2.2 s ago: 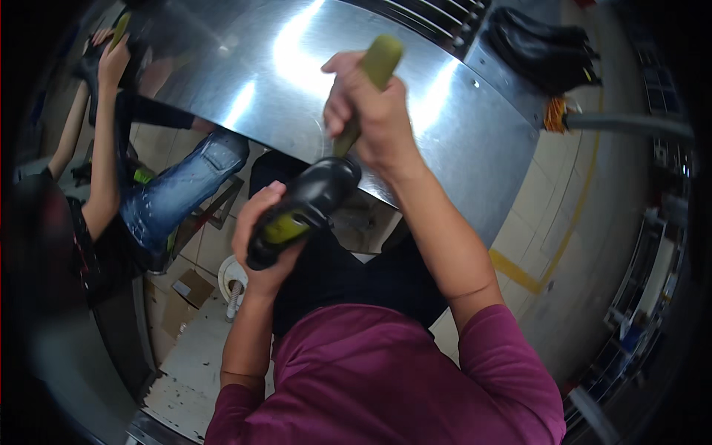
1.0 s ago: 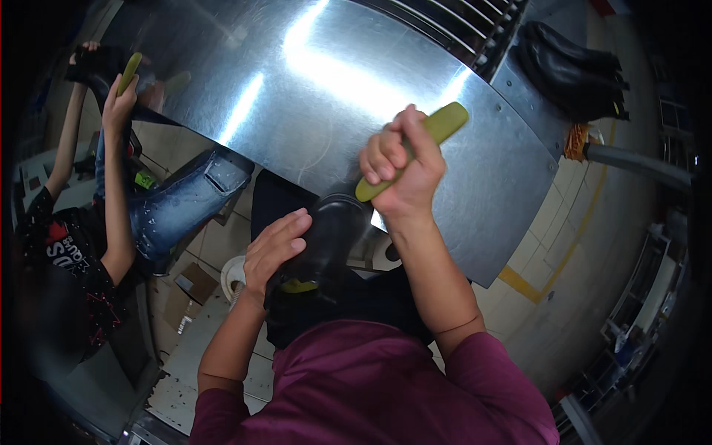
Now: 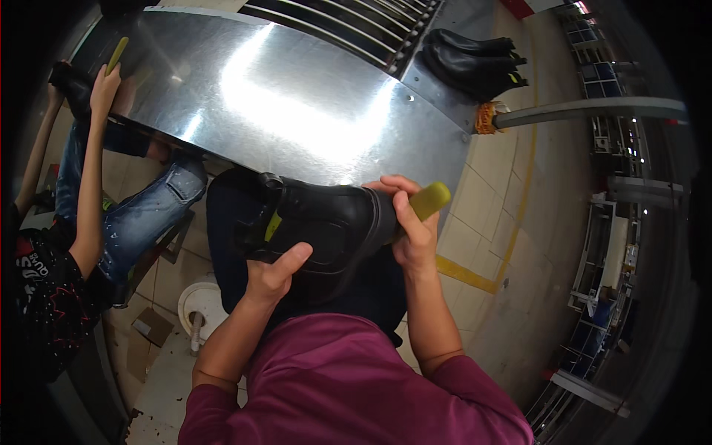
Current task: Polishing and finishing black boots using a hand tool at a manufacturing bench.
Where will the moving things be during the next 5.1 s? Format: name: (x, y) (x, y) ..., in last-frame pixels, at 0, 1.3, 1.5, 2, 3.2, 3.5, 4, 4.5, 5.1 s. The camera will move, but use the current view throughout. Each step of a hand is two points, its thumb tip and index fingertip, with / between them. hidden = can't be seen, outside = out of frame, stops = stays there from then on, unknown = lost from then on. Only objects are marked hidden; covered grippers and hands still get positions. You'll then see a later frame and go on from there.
olive-green hand tool: (416, 209) (382, 261) (376, 260) (391, 240) (392, 203) (392, 203) (385, 181) (382, 108) (377, 112)
black ankle boot: (319, 234) (290, 194) (290, 186) (298, 174) (287, 177) (286, 180) (279, 174) outside hidden
left hand: (303, 252)/(290, 206) (262, 195)/(258, 173) (257, 183)/(253, 163) (273, 178)/(249, 156) (257, 180)/(232, 157) (257, 186)/(233, 164) (260, 188)/(248, 162) outside unknown
right hand: (393, 193)/(378, 183) (368, 261)/(355, 223) (344, 267)/(358, 215) (357, 238)/(370, 202) (374, 187)/(368, 174) (374, 188)/(368, 175) (377, 155)/(365, 165) (384, 83)/(365, 77) (374, 88)/(357, 83)

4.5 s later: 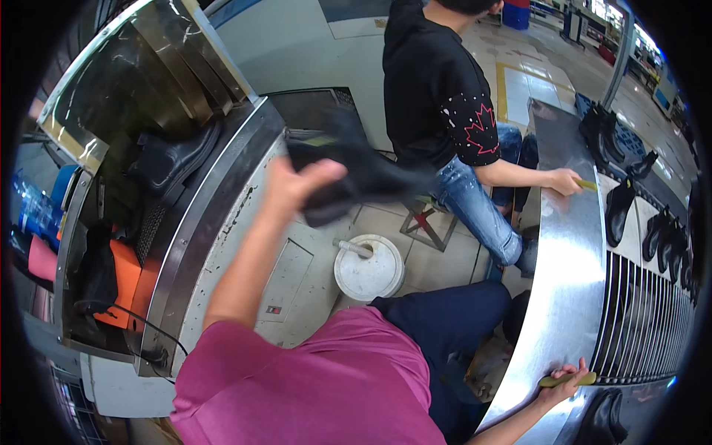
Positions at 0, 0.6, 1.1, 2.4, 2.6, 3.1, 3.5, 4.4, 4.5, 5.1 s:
olive-green hand tool: (567, 380) (565, 378) (569, 384) (563, 397) (563, 400) (566, 394) (610, 351) (600, 349) (603, 347) (597, 354)
black ankle boot: (350, 172) (134, 172) hidden hidden hidden hidden hidden hidden hidden hidden
black ankle boot: (619, 211) (619, 211) (619, 211) (603, 304) (570, 331) (562, 331) (568, 326) (568, 324) stops
left hand: (339, 170)/(334, 152) (160, 157)/(153, 157) (363, 150)/(361, 126) (592, 280)/(595, 312) (558, 327)/(559, 336) (554, 329)/(552, 329) (557, 336)/(556, 332) (558, 336)/(556, 333) (559, 337)/(557, 334) (559, 339)/(553, 340)
right hand: (586, 372)/(585, 360) (583, 366)/(581, 356) (583, 371)/(579, 367) (575, 385)/(574, 381) (579, 387)/(577, 383) (583, 383)/(581, 380) (626, 342)/(616, 337) (612, 332)/(600, 339) (616, 328)/(603, 336) (611, 342)/(596, 346)

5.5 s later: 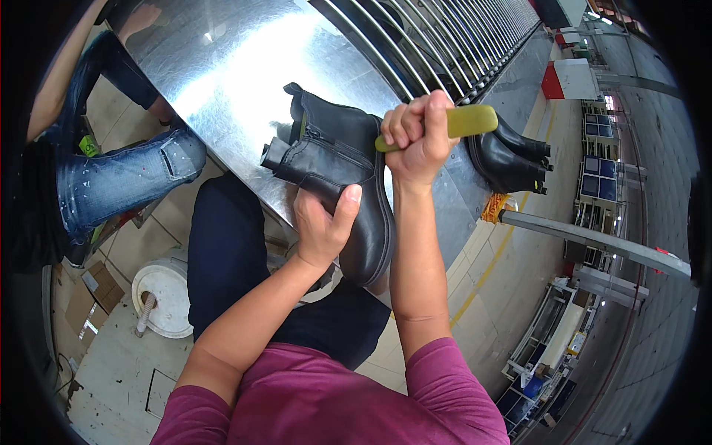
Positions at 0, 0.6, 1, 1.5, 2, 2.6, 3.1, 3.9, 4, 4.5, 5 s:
olive-green hand tool: (437, 128) (435, 121) (447, 165) (448, 179) (438, 181) (423, 272) (432, 243) (398, 265) (395, 259) (376, 237) (362, 200)
black ankle boot: (337, 167) (335, 176) (336, 177) (336, 171) (341, 171) (340, 174) (343, 172) (261, 266) (265, 271) (266, 280) (277, 277)
left hand: (358, 190)/(346, 183) (341, 193)/(336, 178) (331, 188)/(332, 173) (330, 180)/(331, 167) (331, 183)/(339, 167) (337, 174)/(336, 162) (347, 180)/(341, 161) (267, 299)/(255, 244) (270, 300)/(259, 252) (268, 300)/(259, 260) (262, 289)/(263, 265)
right hand: (442, 96)/(418, 116) (461, 95)/(424, 84) (460, 135)/(428, 144) (458, 139)/(434, 150) (441, 143)/(427, 150) (436, 240)/(431, 237) (449, 207)/(443, 202) (401, 237)/(385, 246) (398, 228)/(384, 242) (378, 207)/(365, 221) (361, 165)/(353, 181)

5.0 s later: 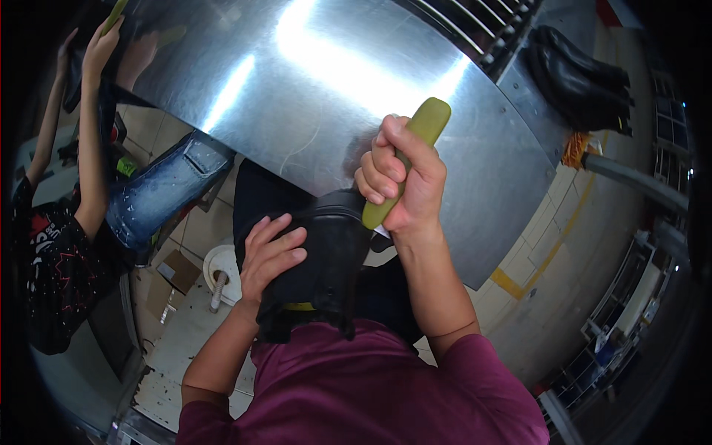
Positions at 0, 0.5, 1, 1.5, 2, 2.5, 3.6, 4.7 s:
olive-green hand tool: (406, 162) (439, 174) (455, 208) (473, 227) (546, 270) (540, 236) (442, 93) (402, 21)
black ankle boot: (318, 261) (312, 259) (306, 272) (299, 240) (408, 236) (408, 232) (394, 208) (404, 196)
left hand: (303, 276)/(300, 251) (313, 277)/(294, 244) (320, 288)/(292, 256) (310, 265)/(286, 235) (386, 268)/(402, 239) (387, 265)/(399, 246) (399, 270)/(437, 267) (407, 259)/(449, 262)
right hand: (399, 117)/(390, 139) (436, 127)/(425, 149) (445, 174)/(428, 192) (487, 196)/(472, 201) (562, 250)/(551, 232) (554, 211)/(536, 213) (383, 67)/(394, 86) outside/(341, 2)

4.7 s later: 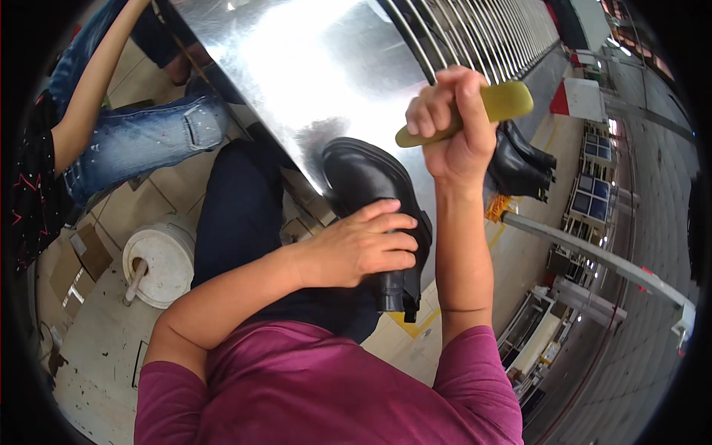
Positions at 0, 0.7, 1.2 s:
olive-green hand tool: (465, 115) (425, 115) (462, 186)
right hand: (466, 84)/(437, 83) (403, 89)/(398, 109) (471, 153)/(452, 171)

